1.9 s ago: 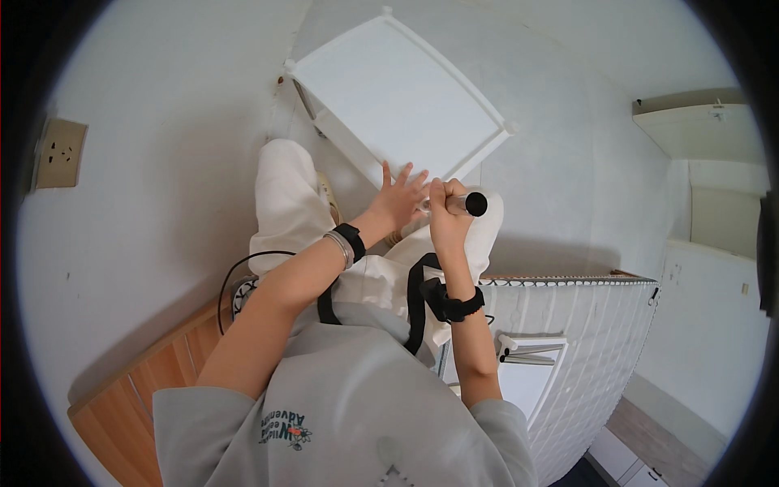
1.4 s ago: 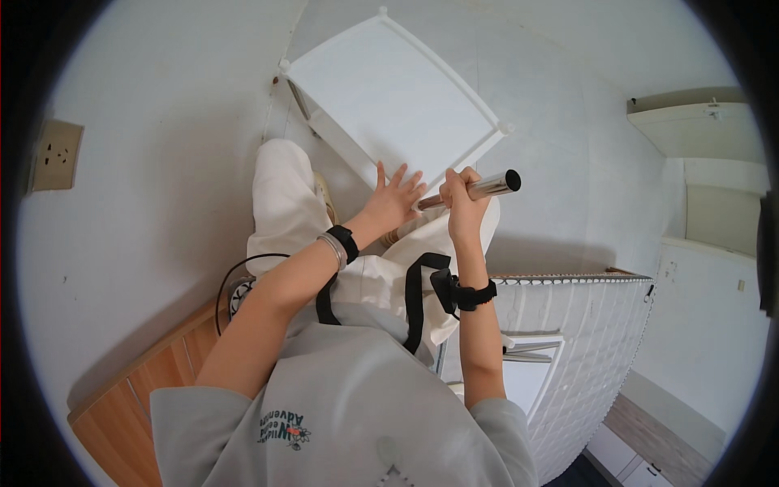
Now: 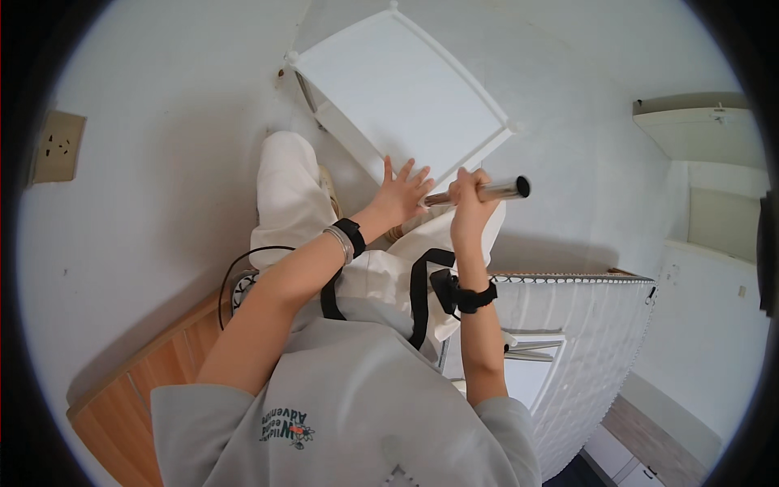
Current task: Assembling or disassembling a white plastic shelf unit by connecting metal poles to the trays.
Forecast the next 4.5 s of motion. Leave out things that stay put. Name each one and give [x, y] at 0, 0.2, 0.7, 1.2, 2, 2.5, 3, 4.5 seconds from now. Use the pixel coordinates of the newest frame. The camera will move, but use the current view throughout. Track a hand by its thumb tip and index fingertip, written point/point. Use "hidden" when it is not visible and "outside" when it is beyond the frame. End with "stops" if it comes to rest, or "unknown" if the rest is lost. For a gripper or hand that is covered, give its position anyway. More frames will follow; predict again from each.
white plastic shelf unit: [399, 103] [404, 104] [404, 106] [398, 105] [400, 103] [400, 102] [420, 110] [413, 100]
chrome metal pole: [478, 194] [469, 202] [467, 209] [468, 205] [469, 199] [534, 184] [593, 392] [533, 362]
left hand: [424, 210]/[433, 180] [424, 211]/[433, 182] [422, 212]/[432, 183] [422, 209]/[433, 182] [423, 205]/[432, 179] [422, 209]/[430, 179] [415, 204]/[426, 176] [411, 168]/[414, 155]
right hand: [454, 172]/[461, 192] [448, 179]/[453, 199] [449, 180]/[452, 202] [452, 179]/[452, 192] [433, 181]/[431, 193] [471, 174]/[475, 190] [581, 374]/[580, 376] [431, 208]/[435, 202]

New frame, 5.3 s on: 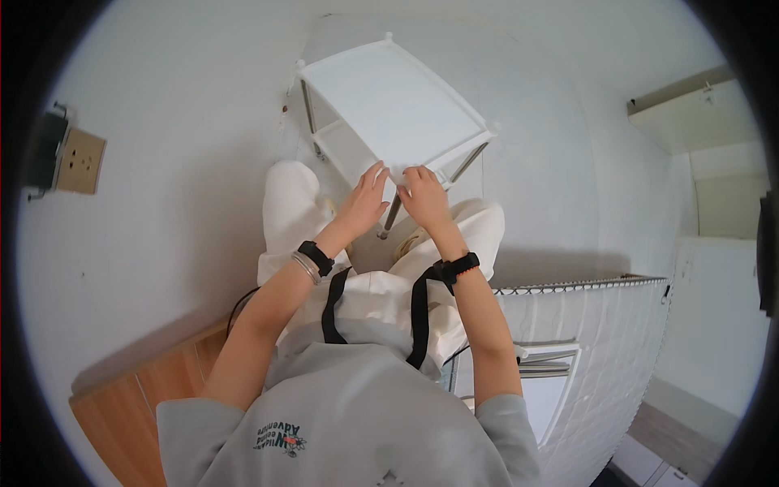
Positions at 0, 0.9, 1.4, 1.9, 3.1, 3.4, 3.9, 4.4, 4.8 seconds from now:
white plastic shelf unit: [389, 122] [381, 127] [385, 133] [398, 124] [429, 137] [429, 141] [443, 150] [440, 157] [440, 158]
chrome metal pole: [392, 213] [409, 190] [413, 195] [433, 178] [412, 187] [414, 191] [444, 198] [444, 206] [448, 207]
left hand: [387, 202]/[389, 174] [407, 208]/[397, 189] [411, 212]/[407, 195] [413, 191]/[411, 184] [395, 184]/[394, 178] [439, 192]/[434, 189] [466, 196]/[460, 192] [466, 203]/[462, 198] [467, 200]/[466, 198]
right hand: [402, 188]/[408, 173] [410, 181]/[422, 175] [419, 170]/[429, 162] [468, 146]/[471, 140] [473, 183]/[475, 187] [469, 179]/[480, 182] [494, 175]/[502, 177] [491, 165]/[500, 171] [494, 161]/[504, 172]

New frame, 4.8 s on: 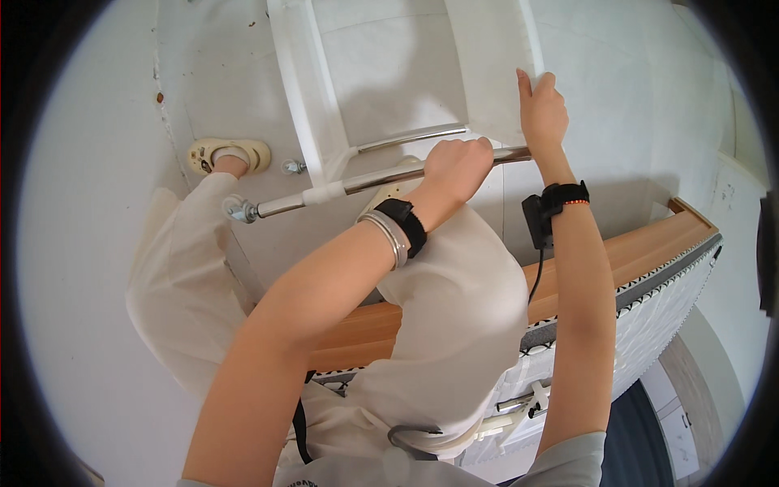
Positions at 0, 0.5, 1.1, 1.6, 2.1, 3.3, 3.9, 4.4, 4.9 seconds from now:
white plastic shelf unit: [402, 83] [405, 85] [407, 84] [407, 69] [401, 69] [413, 73] [409, 78] [413, 81] [409, 68]
chrome metal pole: [438, 166] [446, 163] [457, 184] [450, 171] [455, 168] [463, 166] [460, 166] [485, 152] [577, 228]
left hand: [472, 164]/[469, 161] [486, 161]/[478, 162] [495, 193]/[482, 181] [407, 190]/[413, 172] [320, 74]/[301, 57] [363, 194]/[359, 175] [360, 197]/[355, 180] [360, 197]/[356, 180] [354, 196]/[357, 164]
right hand: [519, 73]/[539, 93] [521, 69]/[542, 87] [533, 80]/[549, 95] [536, 118]/[546, 120] [553, 135]/[561, 125] [425, 185]/[432, 178] [428, 172]/[432, 170] [463, 153]/[465, 152] [566, 217]/[583, 217]

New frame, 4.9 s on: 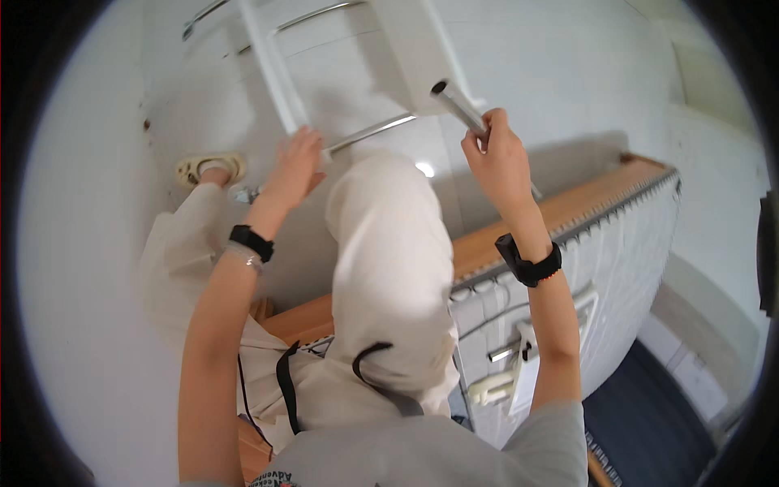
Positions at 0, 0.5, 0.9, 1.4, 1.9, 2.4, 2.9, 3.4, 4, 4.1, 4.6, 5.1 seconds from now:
white plastic shelf unit: [347, 67] [370, 72] [390, 82] [341, 56] [336, 45] [337, 64] [349, 7] [384, 33] [395, 58] [367, 57] [389, 39] [383, 48]
chrome metal pole: [486, 136] [624, 379] [551, 342] [549, 342] hidden hidden hidden hidden hidden hidden hidden hidden
chrome metal pole: hidden outside outside outside outside outside outside outside outside outside [404, 109] [411, 111]
left hand: [317, 171]/[316, 144] [315, 162]/[318, 138] [308, 169]/[312, 144] [285, 162]/[283, 142] [270, 61]/[254, 61] [260, 32]/[246, 41] [238, 19]/[217, 22] [285, 91]/[261, 87] [303, 141]/[291, 143] [300, 158]/[289, 160] [295, 125]/[301, 87] [285, 117]/[296, 91]
right hand: [478, 135]/[490, 129] [641, 363]/[639, 362] [555, 334]/[559, 337] [593, 317]/[599, 315] [489, 69]/[500, 57] [437, 54]/[448, 59] [469, 59]/[479, 60] [435, 120]/[444, 119] [468, 148]/[473, 143] [502, 139]/[507, 135] [357, 127]/[360, 102] [323, 121]/[328, 114]

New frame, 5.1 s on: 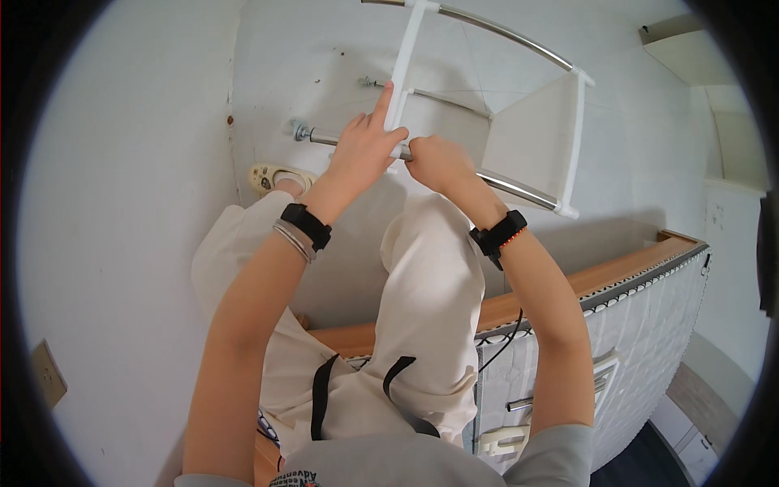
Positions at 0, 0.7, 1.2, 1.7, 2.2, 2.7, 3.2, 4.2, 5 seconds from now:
chrome metal pole: [483, 174] [482, 176] [494, 188] [488, 181] [481, 178] [480, 180] [478, 179] [477, 179] [473, 182]
left hand: [385, 154]/[401, 135] [386, 155]/[397, 139] [375, 146]/[383, 134] [379, 159]/[404, 127] [515, 202]/[531, 187] [518, 193]/[515, 194] [519, 198]/[512, 195] [528, 199]/[528, 198] [528, 209]/[521, 208]
right hand: [416, 166]/[419, 161] [429, 166]/[434, 166] [452, 176]/[456, 175] [503, 168]/[520, 151] [556, 148]/[572, 152] stops

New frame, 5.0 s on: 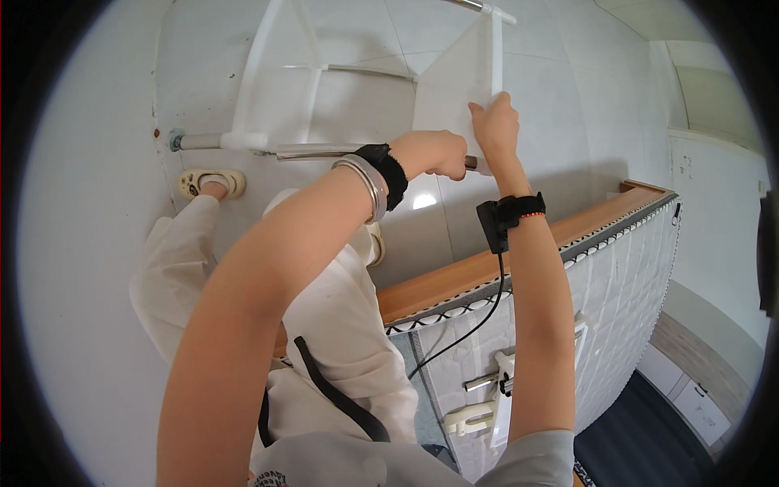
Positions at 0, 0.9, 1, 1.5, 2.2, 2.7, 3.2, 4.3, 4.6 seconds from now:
white plastic shelf unit: [371, 83] [378, 86] [381, 86] [371, 72] [370, 88] [370, 88] [370, 88] [365, 84] [362, 127]
chrome metal pole: [377, 152] [341, 163] [329, 167] [334, 182] [438, 283] [533, 388] [521, 405] hidden hidden
left hand: [447, 172]/[440, 172] [418, 174]/[411, 170] [404, 173]/[394, 169] [415, 204]/[405, 195] [367, 288]/[361, 253] [271, 226]/[265, 216] [238, 195]/[232, 189] [242, 105]/[232, 106] [221, 132]/[211, 122]
right hand: [474, 107]/[495, 107] [492, 109]/[511, 111] [494, 109]/[513, 110] [492, 110]/[512, 110] [421, 338]/[432, 322] [525, 378]/[523, 380] [570, 360]/[579, 352] [486, 122]/[499, 124] [481, 200]/[495, 202]

